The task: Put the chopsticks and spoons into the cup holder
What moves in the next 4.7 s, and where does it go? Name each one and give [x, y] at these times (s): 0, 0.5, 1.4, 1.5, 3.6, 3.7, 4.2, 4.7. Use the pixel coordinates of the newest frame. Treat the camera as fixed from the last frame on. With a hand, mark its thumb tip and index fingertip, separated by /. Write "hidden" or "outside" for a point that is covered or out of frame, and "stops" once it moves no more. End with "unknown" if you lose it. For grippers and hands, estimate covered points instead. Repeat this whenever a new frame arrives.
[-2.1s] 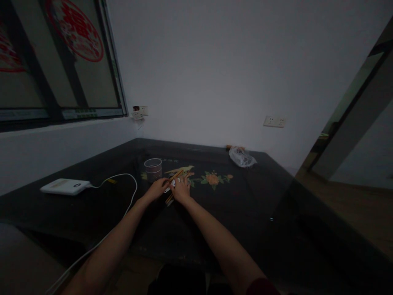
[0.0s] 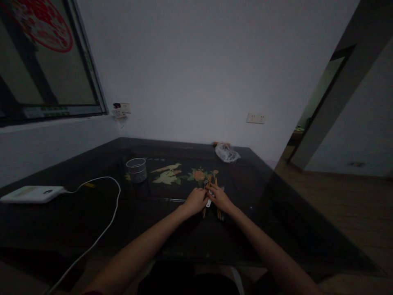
gray cup holder: [137, 170] [137, 170] [137, 170] [137, 170] hidden [153, 171] [184, 176] [191, 181]
left hand: [207, 198]/[208, 196] [205, 199]/[206, 197] [201, 191]/[202, 188] [198, 189]/[200, 186] unknown
right hand: [208, 194]/[204, 188] [207, 194]/[204, 189] [214, 190]/[211, 183] [214, 190]/[212, 184] unknown

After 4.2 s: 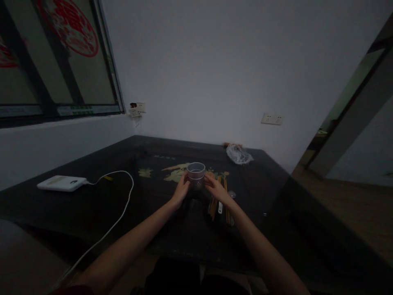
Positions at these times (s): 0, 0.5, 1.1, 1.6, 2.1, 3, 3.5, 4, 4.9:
gray cup holder: [196, 175] [202, 181] [203, 183] stops
pair of wooden chopsticks: [227, 201] [227, 201] [227, 201] [227, 201] [227, 201] [227, 201] [227, 201] [229, 195] [237, 181]
left hand: [191, 181]/[192, 172] [197, 188]/[197, 176] [197, 191]/[197, 179] [194, 189]/[196, 180] [194, 189]/[196, 180] [199, 199]/[203, 195] [214, 223]/[221, 224] [214, 224]/[221, 227] [211, 215]/[218, 219]
right hand: [205, 187]/[200, 173] [210, 189]/[207, 178] [208, 192]/[208, 182] [209, 194]/[209, 182] [209, 195]/[209, 182] [230, 182]/[230, 183] unknown

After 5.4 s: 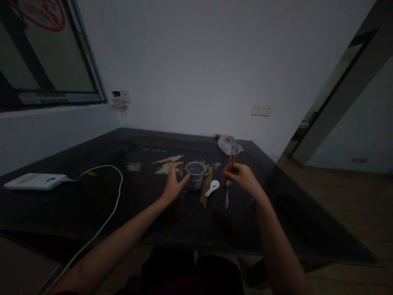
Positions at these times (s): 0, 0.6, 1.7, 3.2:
pair of wooden chopsticks: [228, 172] [225, 171] [201, 154] [197, 157]
left hand: [187, 176]/[183, 165] [196, 185]/[191, 171] stops
right hand: [224, 172]/[224, 173] [221, 173]/[221, 172] [197, 152]/[199, 156] [222, 169]/[219, 172]

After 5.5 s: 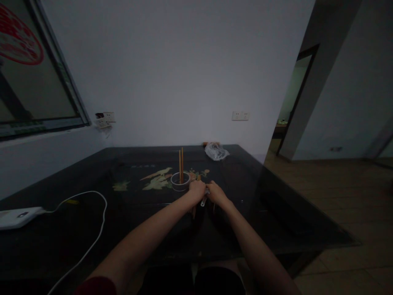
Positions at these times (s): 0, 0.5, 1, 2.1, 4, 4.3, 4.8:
pair of wooden chopsticks: hidden hidden hidden [201, 197] [201, 197] [200, 195] [200, 180]

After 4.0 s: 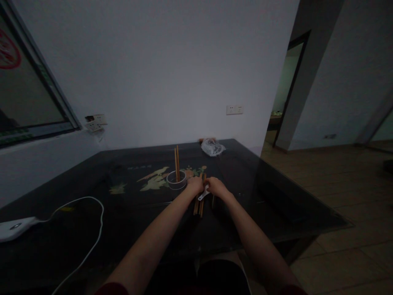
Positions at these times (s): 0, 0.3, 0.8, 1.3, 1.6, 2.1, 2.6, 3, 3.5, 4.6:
pair of wooden chopsticks: [199, 194] [199, 192] [196, 177] [183, 177] [180, 183] [179, 185] [166, 180] [151, 146] [166, 159] [173, 165]
left hand: [204, 187]/[200, 183] [205, 183]/[201, 181] [198, 177]/[195, 175] [186, 178]/[185, 178] [181, 180]/[181, 178] [181, 183]/[183, 183] [166, 171]/[168, 171] [154, 139]/[155, 140] [169, 151]/[169, 152] [177, 162]/[176, 165]
right hand: [210, 189]/[204, 186] [209, 185]/[204, 183] [198, 188]/[194, 185] [181, 197]/[180, 197] [178, 202]/[180, 205] [181, 204]/[182, 206] [188, 184]/[189, 183] [181, 196]/[183, 174] [177, 197]/[180, 173] [178, 197]/[180, 176]

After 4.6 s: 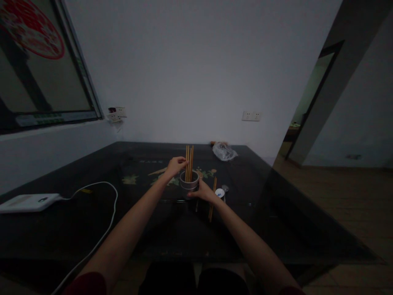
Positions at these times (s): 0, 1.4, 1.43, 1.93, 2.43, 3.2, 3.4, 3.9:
white soup spoon: [219, 193] [219, 193] [219, 193] [219, 193] [217, 196] [214, 200] [214, 200] [218, 200]
small thin metal spoon: [197, 202] [197, 202] [197, 202] [197, 202] [200, 198] [203, 191] stops
left hand: [190, 162]/[189, 164] [182, 172]/[183, 173] [182, 172]/[184, 173] [182, 173]/[185, 175] [175, 170]/[179, 170] [212, 222]/[216, 220] stops
right hand: [188, 196]/[191, 176] [195, 197]/[195, 188] [195, 197]/[195, 188] [197, 199]/[197, 192] unknown

